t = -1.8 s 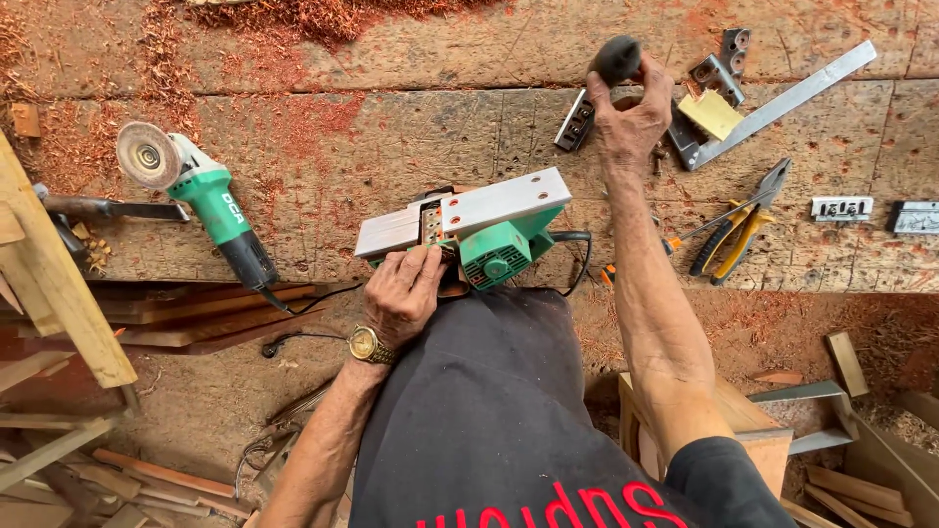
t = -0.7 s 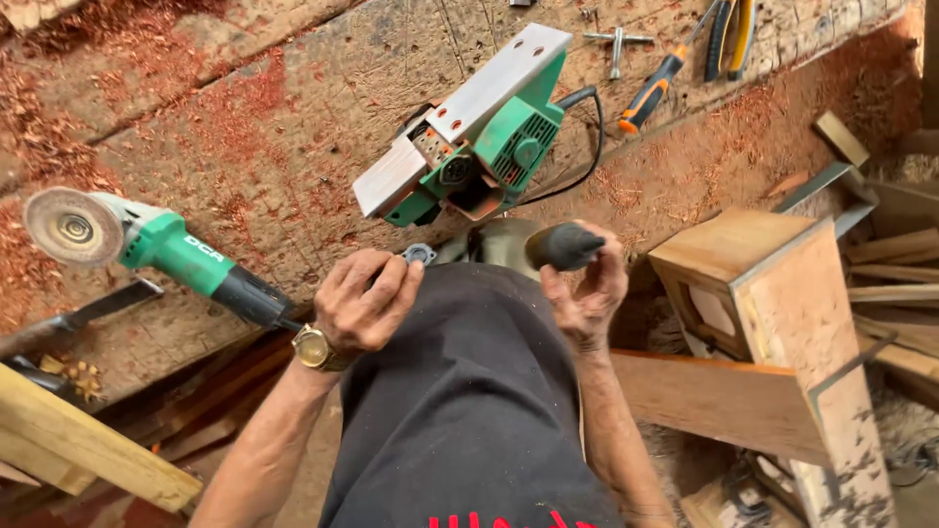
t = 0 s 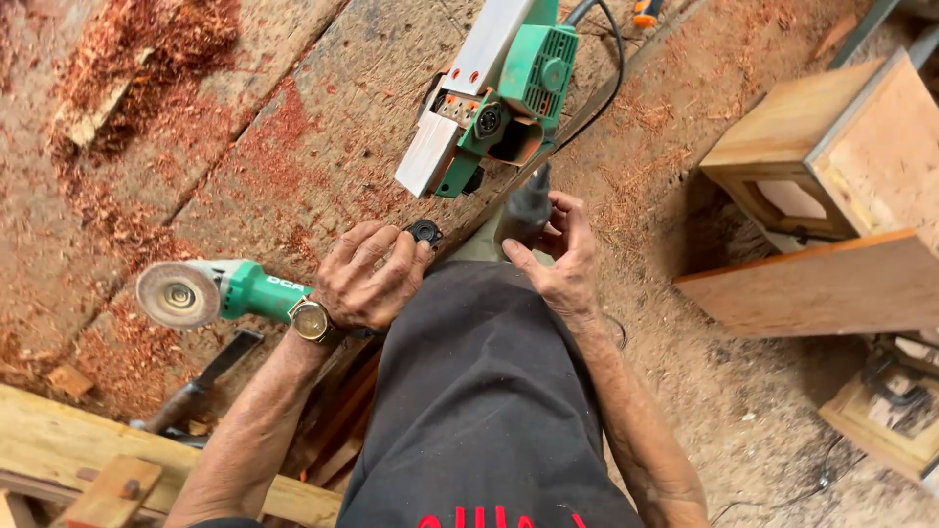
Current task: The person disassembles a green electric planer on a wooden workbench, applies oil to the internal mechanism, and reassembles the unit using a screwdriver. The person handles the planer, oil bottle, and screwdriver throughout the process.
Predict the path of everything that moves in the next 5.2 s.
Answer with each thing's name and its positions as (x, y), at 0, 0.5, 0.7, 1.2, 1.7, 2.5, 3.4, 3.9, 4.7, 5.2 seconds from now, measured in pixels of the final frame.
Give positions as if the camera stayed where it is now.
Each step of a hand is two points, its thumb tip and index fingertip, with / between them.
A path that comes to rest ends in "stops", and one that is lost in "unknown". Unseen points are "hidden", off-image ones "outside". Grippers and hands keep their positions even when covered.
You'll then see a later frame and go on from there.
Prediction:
dark oil bottle with nozzle: (524, 210) (510, 214) (510, 214) (509, 228) (485, 255) (398, 231) (393, 221) stops
small round black bearing cover: (424, 233) (418, 214) (421, 210) (425, 227) (419, 257) (334, 251) (367, 237) (354, 230) (357, 223) (372, 216)
left hand: (421, 252)/(420, 249) (403, 237)/(414, 221) (403, 232)/(415, 216) (408, 241)/(420, 232) (396, 266)/(416, 271) (324, 274)/(332, 261) (333, 270)/(335, 241) (319, 265)/(323, 234) (338, 236)/(328, 214) (368, 233)/(361, 208)
right hand: (509, 246)/(541, 198) (495, 240)/(532, 196) (493, 240)/(531, 195) (491, 252)/(530, 206) (464, 280)/(497, 222) (402, 249)/(390, 202) (384, 260)/(380, 227) (375, 250)/(366, 225) (374, 237)/(364, 210) (383, 238)/(378, 201)

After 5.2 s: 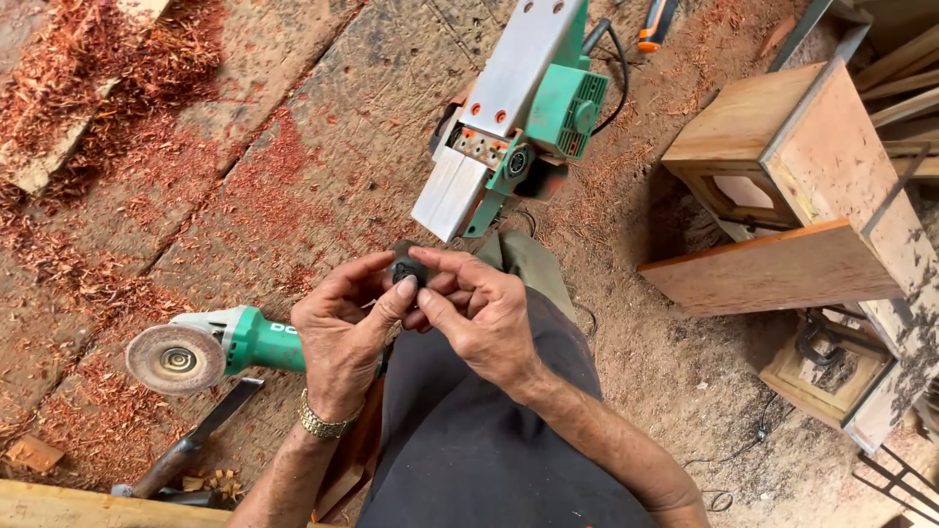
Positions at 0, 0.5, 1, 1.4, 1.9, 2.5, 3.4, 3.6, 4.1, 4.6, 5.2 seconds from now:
small round black bearing cover: (409, 273) (435, 272) (429, 276) (436, 283) (423, 277) (428, 290) (386, 311) (376, 305) (375, 307) (371, 300) (347, 289)
left hand: (407, 291)/(394, 262) (433, 291)/(421, 259) (429, 301)/(420, 264) (432, 307)/(423, 269) (420, 304)/(406, 265) (426, 318)/(413, 284) (384, 336)/(372, 304) (375, 330)/(363, 299) (370, 330)/(368, 294) (364, 311)/(358, 286) (341, 296)/(333, 275)
right hand: (424, 296)/(416, 257) (451, 286)/(441, 260) (446, 291)/(440, 262) (453, 293)/(450, 272) (440, 293)/(433, 268) (446, 297)/(441, 282) (402, 311)/(398, 298) (395, 306)/(387, 292) (397, 306)/(388, 297) (381, 311)/(368, 291) (432, 303)/(408, 281)

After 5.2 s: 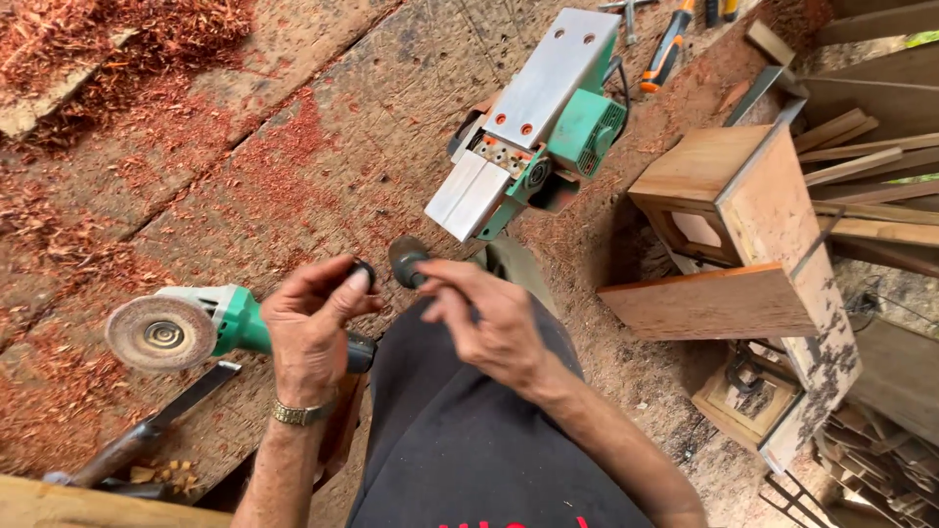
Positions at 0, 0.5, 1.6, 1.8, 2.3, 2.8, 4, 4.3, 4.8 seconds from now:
dark oil bottle with nozzle: (409, 260) (414, 264) (545, 255) (551, 251) (561, 249) (572, 248) (577, 248) (579, 243) (586, 244)
small round black bearing cover: (361, 274) (368, 255) (455, 236) (449, 228) (448, 229) (425, 236) (407, 234) (414, 231) (416, 227)
left hand: (355, 281)/(347, 259) (360, 260)/(357, 245) (464, 255)/(448, 220) (457, 251)/(438, 213) (449, 248)/(441, 215) (426, 250)/(416, 221) (410, 248)/(399, 220) (415, 245)/(406, 218) (418, 241)/(406, 215)
right hand: (448, 296)/(431, 272) (424, 299)/(448, 230) (532, 289)/(570, 247) (539, 286)/(572, 251) (553, 280)/(583, 248) (560, 277)/(591, 247) (565, 275)/(596, 250) (566, 271)/(599, 245) (572, 269)/(604, 244)

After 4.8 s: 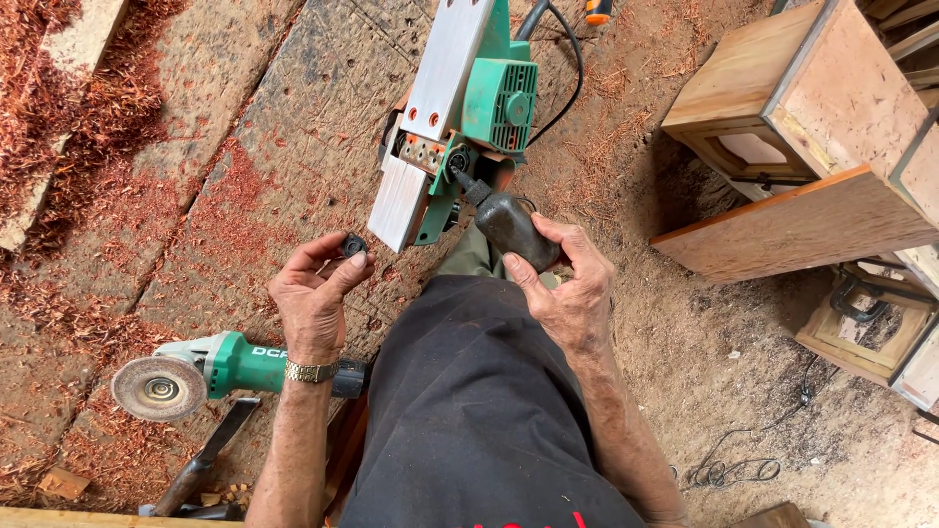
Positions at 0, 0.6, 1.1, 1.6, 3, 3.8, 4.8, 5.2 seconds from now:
dark oil bottle with nozzle: (512, 227) (514, 227) (509, 225) (508, 222) (508, 231) (335, 309) (249, 259) (249, 259)
small round black bearing cover: (354, 246) (346, 246) (344, 249) (344, 250) (343, 240) (169, 310) (341, 312) (446, 262)
left hand: (358, 260)/(343, 236) (350, 262)/(335, 237) (349, 264)/(333, 238) (348, 264)/(333, 239) (346, 256)/(329, 232) (181, 324)/(142, 311) (342, 338)/(326, 303) (453, 290)/(432, 259)
right hand: (507, 257)/(536, 221) (511, 256)/(537, 219) (505, 255)/(532, 219) (506, 252)/(532, 218) (508, 261)/(529, 226) (338, 339)/(323, 286) (384, 307)/(366, 279) (472, 258)/(458, 239)

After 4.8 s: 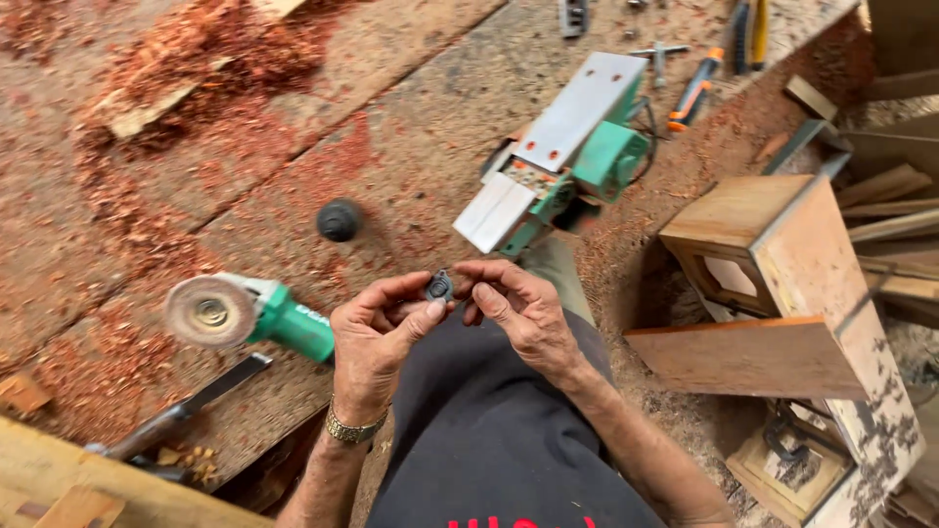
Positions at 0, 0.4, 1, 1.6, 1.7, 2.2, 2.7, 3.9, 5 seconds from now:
small round black bearing cover: (439, 287) (542, 273) (569, 221) (568, 218) (568, 219) (577, 199) (574, 195) (577, 191) (560, 196)
left hand: (435, 310)/(425, 276) (549, 296)/(542, 264) (551, 246)/(568, 225) (568, 229)/(560, 224) (566, 229)/(559, 223) (570, 203)/(558, 206) (564, 209)/(551, 215) (564, 202)/(562, 172) (543, 186)/(543, 143)
right hand: (477, 295)/(464, 266) (558, 278)/(546, 258) (577, 234)/(573, 216) (573, 232)/(575, 213) (572, 233)/(577, 211) (581, 228)/(591, 194) (578, 234)/(586, 187) (579, 240)/(586, 187) (420, 234)/(422, 235)

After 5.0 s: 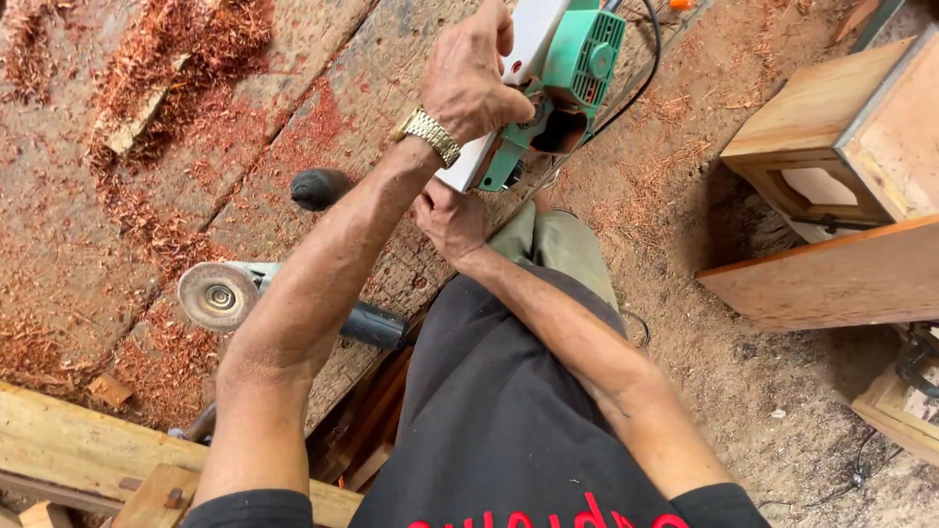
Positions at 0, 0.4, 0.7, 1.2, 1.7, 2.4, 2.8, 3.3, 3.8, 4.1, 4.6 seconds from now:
left hand: (514, 104)/(499, 52) (523, 108)/(499, 65) (529, 108)/(519, 74) (521, 111)/(498, 75) (518, 113)/(494, 78) (523, 124)/(523, 77) (523, 125)/(525, 81) (523, 119)/(523, 80) (523, 116)/(518, 83) (522, 112)/(506, 82) (523, 117)/(510, 89)
right hand: (413, 192)/(416, 193) (424, 221)/(429, 229) (542, 199)/(546, 192) (542, 111)/(553, 97) (536, 112)/(544, 98) (538, 106)/(546, 96) (539, 104)/(547, 96) (536, 100)/(548, 98) (536, 92)/(547, 98) (534, 91)/(547, 101) (529, 86)/(547, 105)

